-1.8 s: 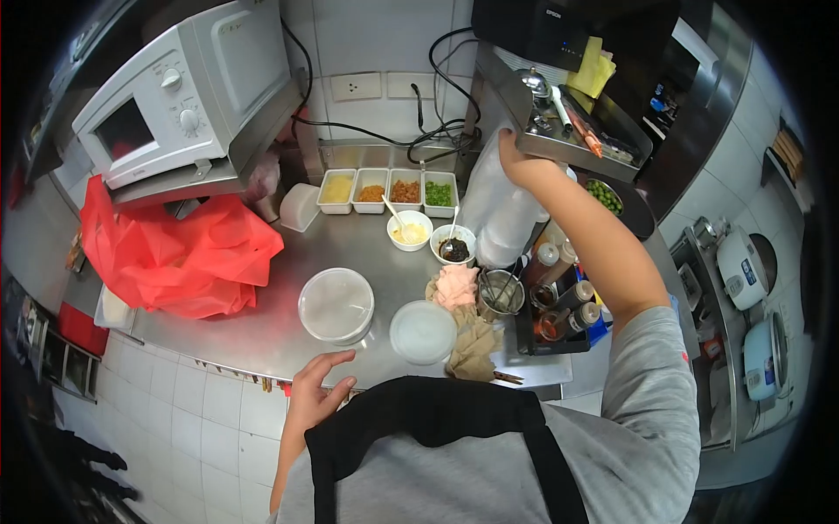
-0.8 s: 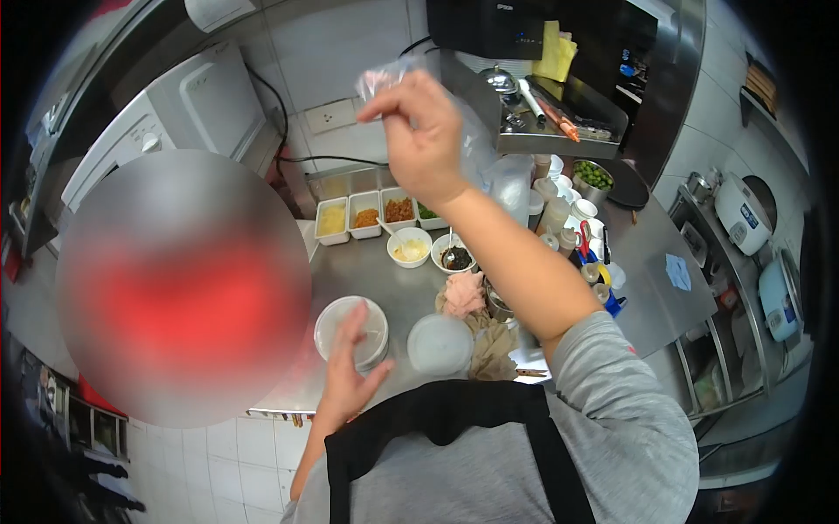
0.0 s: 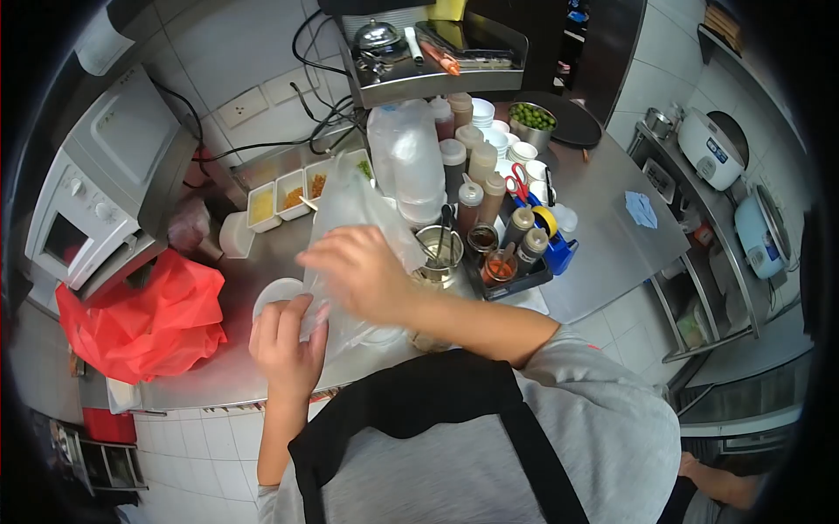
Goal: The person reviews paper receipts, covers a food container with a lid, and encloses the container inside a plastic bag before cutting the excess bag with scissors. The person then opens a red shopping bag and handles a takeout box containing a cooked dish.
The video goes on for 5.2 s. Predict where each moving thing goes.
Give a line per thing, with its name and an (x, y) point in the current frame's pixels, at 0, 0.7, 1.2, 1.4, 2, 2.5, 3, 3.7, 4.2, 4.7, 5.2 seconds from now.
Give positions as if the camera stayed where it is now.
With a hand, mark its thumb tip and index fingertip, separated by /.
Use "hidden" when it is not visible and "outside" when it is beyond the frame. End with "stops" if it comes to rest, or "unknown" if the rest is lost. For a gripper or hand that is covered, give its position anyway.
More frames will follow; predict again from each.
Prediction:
clear plastic bag: (361, 242) (323, 304) (351, 326) (345, 345) (336, 336) (326, 397) (252, 403) (228, 334) (254, 358) (265, 373) (284, 361)
round clear lidded food container: (282, 301) (282, 301) (282, 301) (282, 301) (282, 301) (282, 301) (290, 314) (284, 338) (255, 352) (247, 349) (249, 349)
left hand: (308, 317)/(299, 295) (281, 345)/(259, 321) (311, 378)/(285, 348) (302, 367)/(274, 351) (301, 391)/(291, 375) (307, 415)/(282, 379) (246, 440)/(212, 414) (229, 363)/(196, 348) (268, 380)/(237, 354) (263, 384)/(227, 362) (268, 383)/(272, 384)
right hand: (331, 282)/(307, 251) (387, 286)/(366, 259) (378, 276)/(359, 236) (370, 285)/(352, 244) (374, 303)/(347, 290) (331, 387)/(311, 388) (282, 280)/(284, 278) (279, 304)/(278, 307) (256, 312)/(254, 317) (255, 310)/(255, 314) (291, 320)/(295, 319)

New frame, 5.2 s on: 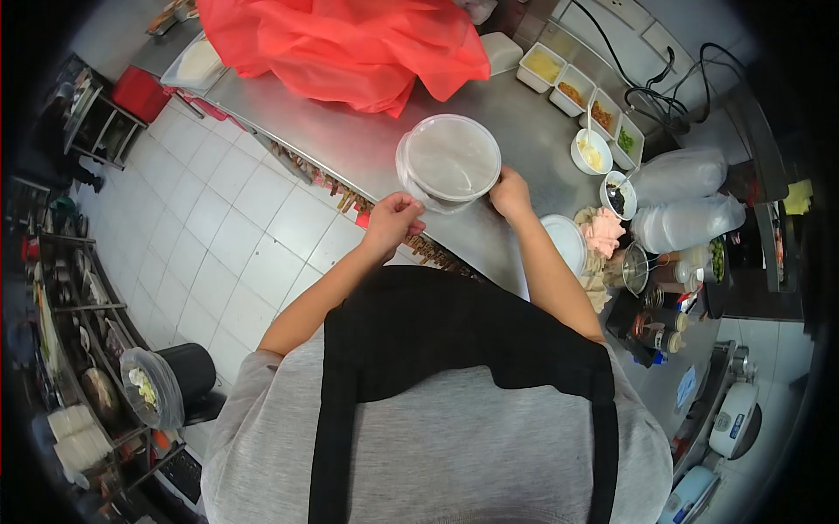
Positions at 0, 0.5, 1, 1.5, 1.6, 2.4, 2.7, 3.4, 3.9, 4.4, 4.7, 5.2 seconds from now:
clear plastic bag: (439, 194) (446, 195) (453, 174) (463, 163) (471, 157) (481, 147) (505, 138) (555, 143) stops
round clear lidded food container: (451, 160) (531, 172) stops
red-handled scissors: (691, 297) (691, 297) (691, 297) (691, 297) (691, 297) (691, 297) (691, 297) (691, 297) (706, 300) (740, 341) (730, 333) (739, 336)
left hand: (420, 203)/(419, 206) (427, 199)/(405, 189) (456, 157)/(438, 134) (466, 166)/(462, 158) (446, 155)/(443, 148) (433, 118)/(422, 112) (442, 98)/(434, 89) outside (650, 256)/(647, 250) outside outside outside
right hand: (490, 175)/(489, 175) (485, 191)/(491, 179) (480, 179)/(482, 169) (518, 167)/(521, 160) (532, 151)/(535, 141) (589, 118)/(574, 122) (622, 143)/(582, 117) (745, 309)/(742, 301) (704, 305)/(710, 303) (739, 347)/(747, 341) (731, 340)/(737, 329) (739, 344)/(746, 332)

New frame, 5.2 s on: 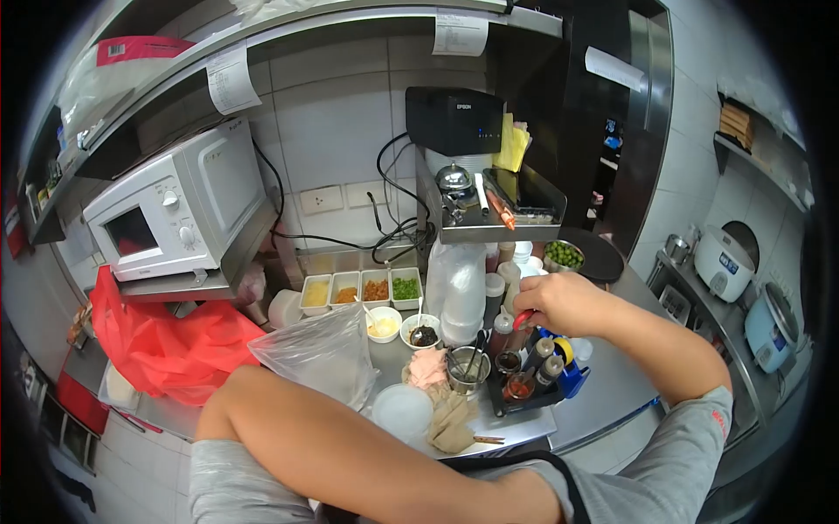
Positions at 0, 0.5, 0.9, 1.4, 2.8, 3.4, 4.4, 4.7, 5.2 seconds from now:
red-handled scissors: (519, 324) (515, 331) (426, 339) (395, 383) (370, 367) (336, 309) (304, 330) (298, 327) (287, 318)
left hand: outside outside outside outside (360, 391)/(352, 372) (300, 341)/(294, 328) (302, 335)/(300, 335) (299, 333)/(298, 333) (296, 332)/(294, 331)
right hand: (534, 324)/(525, 312) (530, 330)/(520, 320) (441, 337)/(434, 329) (410, 379)/(398, 380) (363, 406)/(362, 384) (367, 301)/(337, 282) (322, 314)/(306, 307) (317, 312)/(300, 304) (301, 306)/(294, 290)

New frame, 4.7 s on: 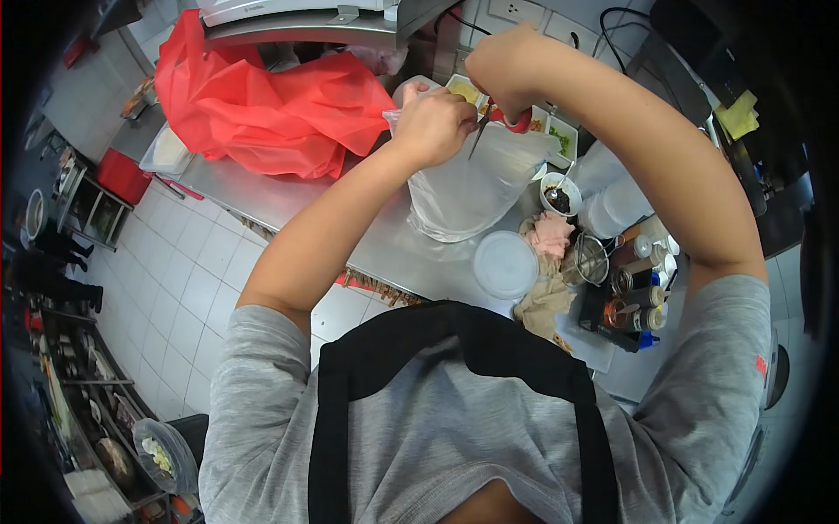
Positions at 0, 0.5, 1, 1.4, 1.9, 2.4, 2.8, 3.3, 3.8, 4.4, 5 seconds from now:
clear plastic bag: (469, 177) (469, 177) (470, 179) (466, 180) (466, 176) (459, 171) (459, 171) (459, 171) (451, 178) (451, 177) (447, 183)
red-handled scissors: (488, 118) (488, 100) (479, 121) (477, 130) (554, 123) (693, 302) (661, 278) (664, 266) stops
left hand: (469, 125)/(466, 125) (466, 122)/(463, 121) (467, 125)/(470, 122) (461, 127)/(467, 122) (450, 119)/(453, 103) (382, 142)/(380, 104) (377, 184)/(360, 131) (424, 184)/(371, 130) (420, 137)/(433, 140) (441, 156)/(442, 147) (443, 171)/(448, 164)
right hand: (530, 115)/(503, 93) (520, 96)/(515, 73) (518, 116)/(493, 95) (506, 131)/(488, 118) (602, 137)/(586, 121) (701, 309)/(702, 306) (669, 267)/(670, 264) (539, 198)/(577, 155) (490, 149)/(483, 142) (483, 157)/(474, 154) (485, 157)/(477, 157)

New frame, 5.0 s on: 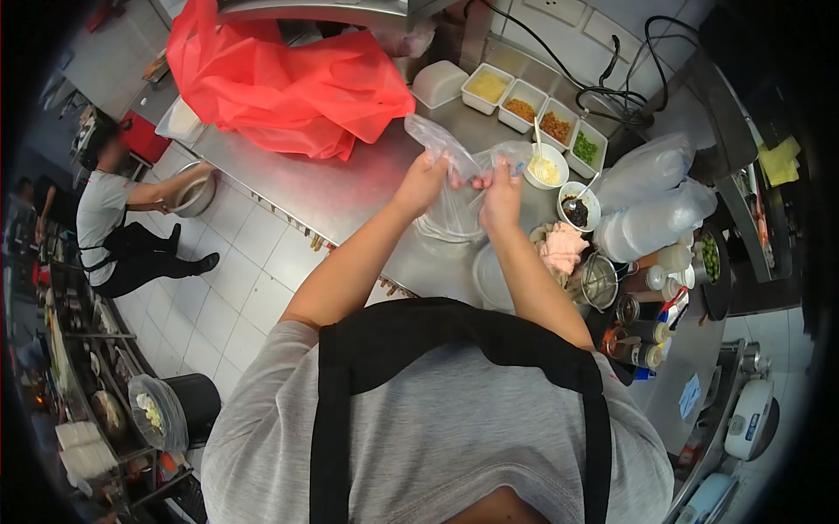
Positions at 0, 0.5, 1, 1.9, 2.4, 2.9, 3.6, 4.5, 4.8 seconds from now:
clear plastic bag: (456, 181) (455, 182) (448, 184) (448, 205) (461, 200) (462, 210) (441, 218) stops
left hand: (453, 168)/(460, 161) (443, 161)/(452, 154) (449, 159)/(452, 155) (500, 162)/(464, 116) (469, 209)/(454, 170) (456, 199)/(455, 183) (433, 177)/(438, 178) (364, 189)/(367, 180) (421, 219)/(413, 190)
right hand: (500, 159)/(492, 157) (482, 163)/(474, 157) (464, 174)/(467, 165) (462, 170)/(455, 158) (479, 158)/(464, 142) (467, 186)/(456, 181) (455, 196)/(451, 190) (518, 213)/(520, 197) (480, 227)/(485, 198)

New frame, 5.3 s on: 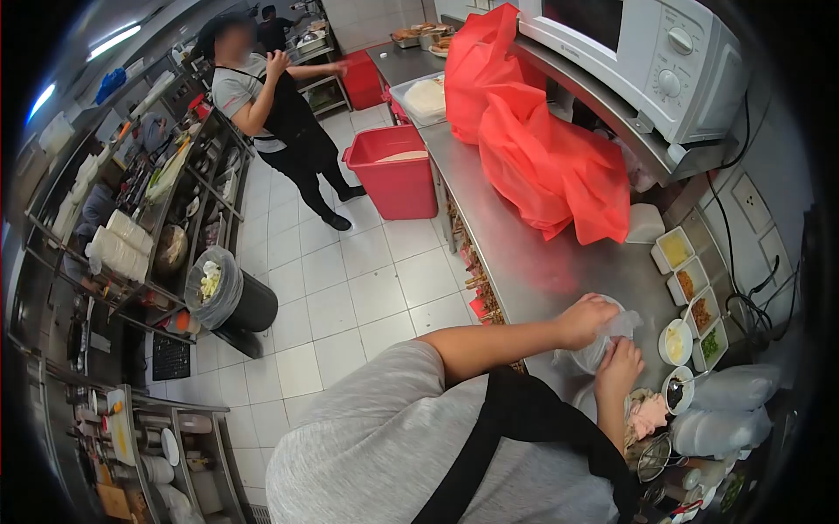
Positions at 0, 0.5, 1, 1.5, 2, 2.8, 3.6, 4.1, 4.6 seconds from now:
clear plastic bag: (603, 335) (603, 338) (605, 340) (600, 339) (596, 338) (598, 343) (585, 346) (597, 340) (592, 347)
left hand: (600, 331)/(610, 321) (622, 304)/(620, 314) (624, 323)/(624, 323) (599, 317)/(598, 319) (596, 316)/(593, 315) (600, 341)/(601, 319) (623, 311)/(623, 313) (598, 325)/(605, 303) (596, 333)/(603, 323)
right hand: (609, 348)/(615, 342) (633, 336)/(627, 347) (655, 311)/(645, 329) (629, 323)/(624, 343) (619, 331)/(622, 344) (622, 352)/(624, 350) (594, 325)/(604, 312) (623, 321)/(625, 305) (603, 343)/(605, 333)

